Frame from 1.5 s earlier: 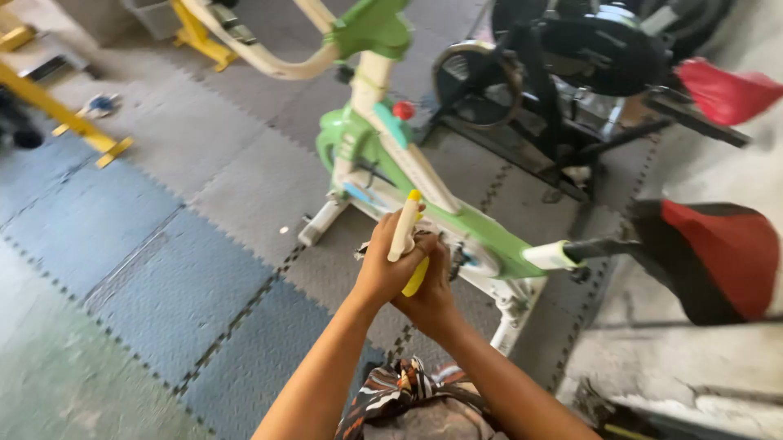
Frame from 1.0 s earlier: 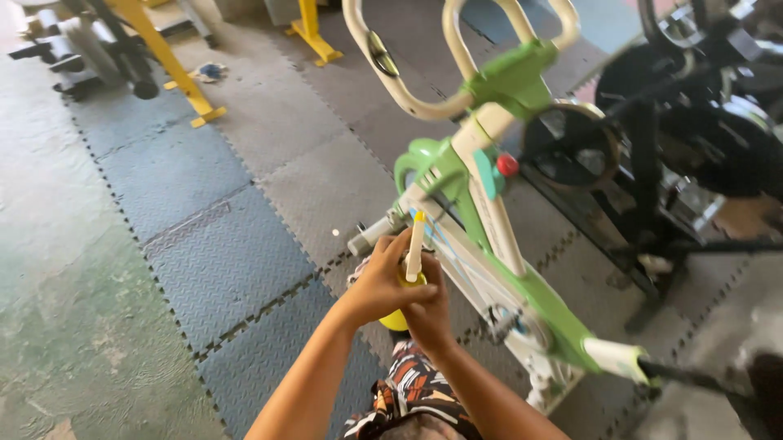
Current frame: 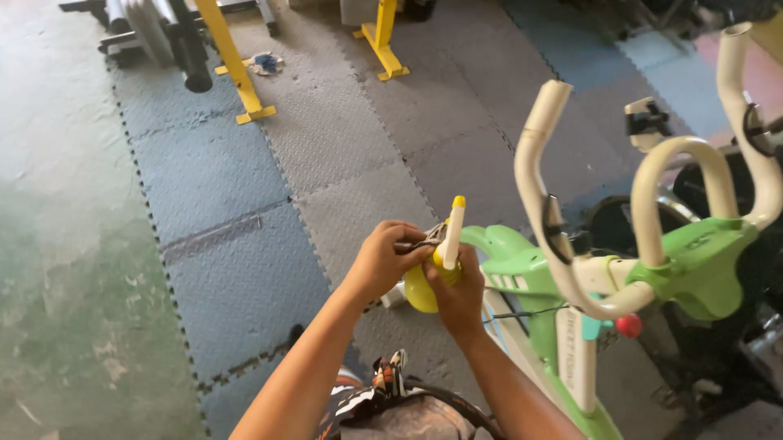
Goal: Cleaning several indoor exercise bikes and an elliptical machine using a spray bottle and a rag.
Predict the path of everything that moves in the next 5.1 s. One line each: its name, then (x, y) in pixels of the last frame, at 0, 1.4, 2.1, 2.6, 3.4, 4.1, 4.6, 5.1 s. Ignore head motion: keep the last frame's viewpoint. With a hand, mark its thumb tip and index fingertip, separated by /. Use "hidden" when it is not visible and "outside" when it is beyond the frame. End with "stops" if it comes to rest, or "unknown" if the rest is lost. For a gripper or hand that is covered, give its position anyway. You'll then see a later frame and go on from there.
yellow spray bottle: (438, 263) (401, 12) outside (526, 3) outside outside (674, 4) (682, 63)
beige cleaning rag: (426, 240) (388, 23) outside outside outside (718, 37) (713, 82) (722, 91)
left hand: (427, 249)/(422, 238) outside outside outside outside (740, 50)/(715, 57) (704, 75)/(691, 94) (709, 81)/(724, 97)
right hand: (429, 264)/(442, 252) (394, 5)/(399, 10) outside outside/(536, 3) outside outside (695, 3)/(703, 16) (699, 63)/(715, 77)

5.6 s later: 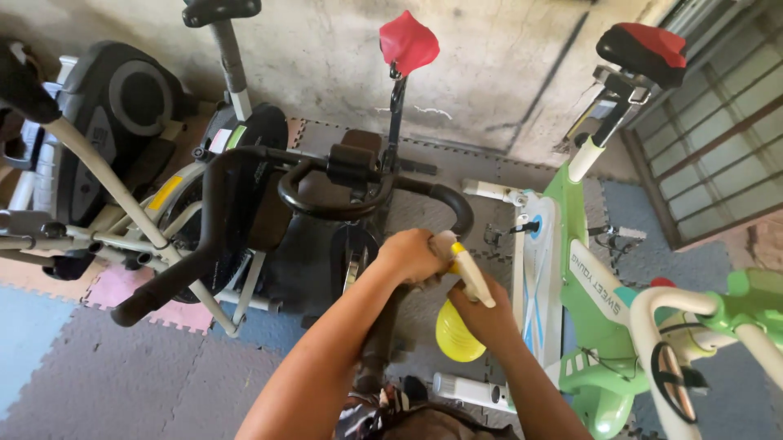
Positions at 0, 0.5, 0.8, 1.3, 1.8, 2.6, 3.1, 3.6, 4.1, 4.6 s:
yellow spray bottle: (462, 310) (452, 320) (459, 302) (428, 237) (420, 238) (359, 223) (371, 249) (397, 289) (395, 311) (372, 254)
beige cleaning rag: (440, 251) (439, 275) (428, 282) (406, 326) (406, 326) (425, 241) (428, 208) stops
left hand: (451, 263)/(430, 253) (439, 290)/(448, 262) (414, 264)/(436, 230) (424, 293)/(414, 212) (435, 291)/(410, 204) (402, 245)/(355, 197) (404, 296)/(362, 223) (412, 326)/(383, 271) (416, 339)/(374, 289) (410, 288)/(352, 236)
right hand: (452, 294)/(460, 268) (455, 299)/(462, 272) (471, 277)/(489, 245) (421, 208)/(433, 177) (408, 260)/(460, 179) (412, 252)/(444, 217) (435, 207)/(430, 205) (372, 292)/(392, 252) (376, 295)/(397, 258) (432, 206)/(439, 171)

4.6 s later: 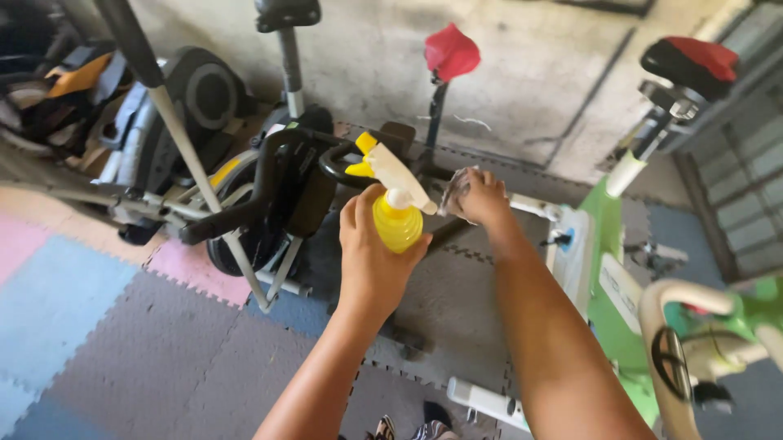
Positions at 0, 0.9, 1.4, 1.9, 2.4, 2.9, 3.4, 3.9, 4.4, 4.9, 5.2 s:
yellow spray bottle: (395, 205) (397, 206) (401, 212) (414, 224) (403, 212) (397, 210) (394, 230) (396, 223) (373, 203) (338, 205) (279, 217)
beige cleaning rag: (455, 193) (445, 186) (440, 278) (460, 239) (478, 203) (446, 256) (404, 325) (427, 266) (445, 220) (396, 234) (362, 270)
left hand: (426, 242)/(379, 186) (422, 239)/(383, 190) (416, 250)/(385, 193) (418, 258)/(397, 204) (419, 247)/(387, 194) (416, 242)/(378, 193) (415, 256)/(378, 210) (420, 254)/(380, 202) (405, 230)/(355, 185) (368, 234)/(323, 185) (297, 225)/(283, 199)
right hand: (461, 197)/(471, 166) (452, 189)/(460, 161) (433, 233)/(434, 228) (426, 266)/(437, 232) (482, 193)/(483, 170) (398, 248)/(403, 240) (429, 263)/(413, 269) (418, 237)/(424, 214) (446, 201)/(451, 208) (414, 228)/(412, 222) (391, 243)/(378, 239)

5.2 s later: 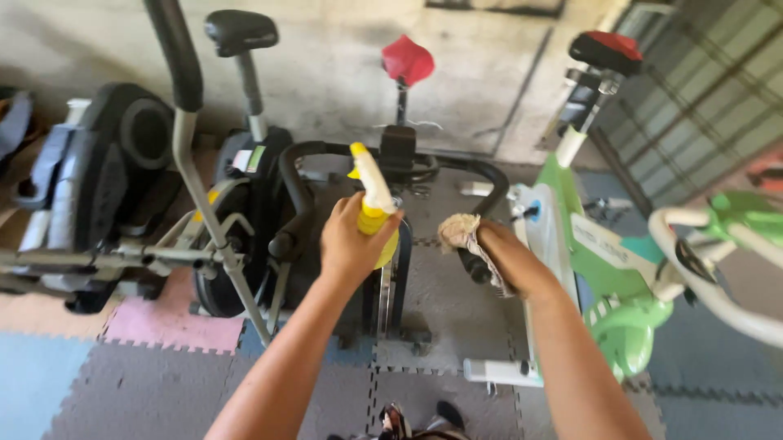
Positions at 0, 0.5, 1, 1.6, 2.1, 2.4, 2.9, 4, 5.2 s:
yellow spray bottle: (376, 214) (326, 243) (328, 257) (331, 249) (326, 256) (319, 275) (318, 267) (323, 261) (332, 232)
beige cleaning rag: (471, 242) (467, 268) (493, 257) (453, 236) (459, 227) (500, 268) (503, 243) (459, 246) (481, 213)
left hand: (398, 217)/(372, 197) (345, 237)/(342, 222) (355, 245)/(333, 233) (356, 239)/(332, 230) (351, 252)/(335, 238) (347, 270)/(339, 251) (344, 261)/(334, 253) (339, 262)/(341, 247) (349, 239)/(342, 226)
right hand: (477, 219)/(454, 221) (467, 252)/(468, 253) (509, 241)/(483, 238) (452, 229)/(454, 224) (470, 238)/(476, 211) (478, 241)/(497, 240) (501, 207)/(521, 203) (469, 251)/(480, 252) (474, 205)/(486, 207)

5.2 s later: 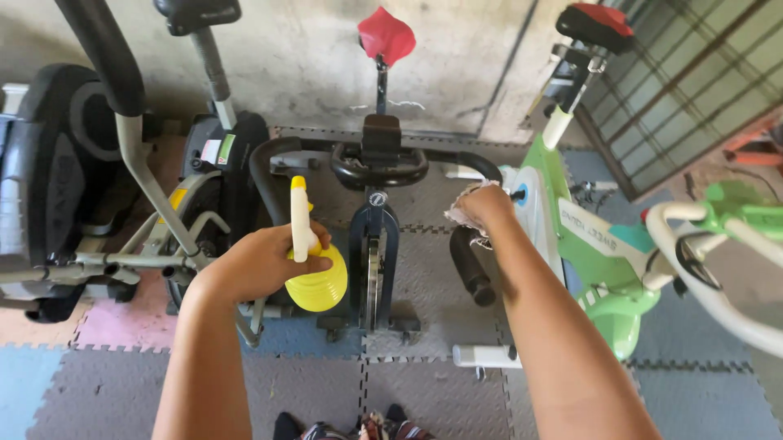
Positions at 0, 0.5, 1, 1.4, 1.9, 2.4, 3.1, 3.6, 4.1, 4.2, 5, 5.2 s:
yellow spray bottle: (311, 257) (313, 245) (323, 242) (372, 212) (396, 178) (389, 184) (383, 178) (379, 186) (379, 179) (382, 178) (359, 193) (350, 193)
beige cleaning rag: (467, 210) (476, 180) (455, 167) (446, 166) (437, 167) (434, 166) (439, 161) (425, 180) (425, 174) (427, 171) (420, 177) (407, 182)
left hand: (330, 265)/(321, 247) (327, 254)/(324, 239) (334, 255)/(340, 232) (390, 222)/(380, 209) (408, 168)/(398, 159) (400, 185)/(396, 178) (391, 178)/(389, 173) (388, 190)/(384, 176) (391, 186)/(389, 171) (390, 181)/(392, 165) (371, 189)/(366, 184) (362, 191)/(357, 182)
right hand: (460, 202)/(473, 204) (475, 177)/(488, 172) (465, 168)/(455, 154) (444, 171)/(433, 146) (441, 161)/(440, 152) (430, 175)/(433, 164) (447, 164)/(432, 142) (423, 197)/(407, 147) (420, 182)/(412, 164) (420, 173)/(411, 161) (420, 182)/(402, 165) (406, 194)/(396, 174)

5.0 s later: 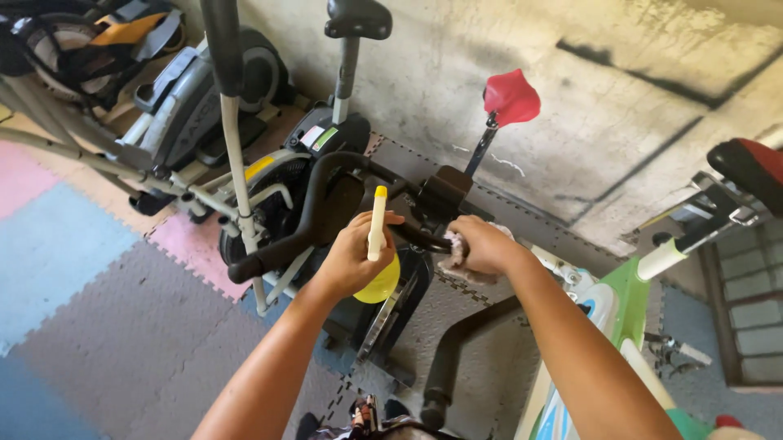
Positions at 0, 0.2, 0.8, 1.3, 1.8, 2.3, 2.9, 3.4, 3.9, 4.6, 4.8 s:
yellow spray bottle: (377, 252) (368, 248) (352, 249) (354, 267) (372, 266) (387, 243) (387, 239) (382, 236) (382, 231) stops
beige cleaning rag: (462, 254) (442, 255) (399, 226) (381, 228) (430, 251) (394, 200) (391, 195) (396, 208) (391, 202) (443, 204) (432, 191)
left hand: (390, 253)/(388, 247) (380, 251)/(379, 240) (363, 244)/(364, 240) (364, 263)/(366, 260) (386, 255)/(385, 254) (401, 220)/(389, 227) (411, 222)/(385, 219) (406, 216)/(378, 222) (406, 215)/(383, 217) stops
right hand: (460, 259)/(450, 233) (435, 268)/(436, 242) (395, 235)/(406, 227) (368, 214)/(382, 220) (424, 255)/(436, 224) (410, 200)/(390, 192) (396, 197)/(389, 189) (401, 218)/(380, 193) (395, 211)/(390, 190) (443, 207)/(445, 159) (436, 218)/(432, 170)

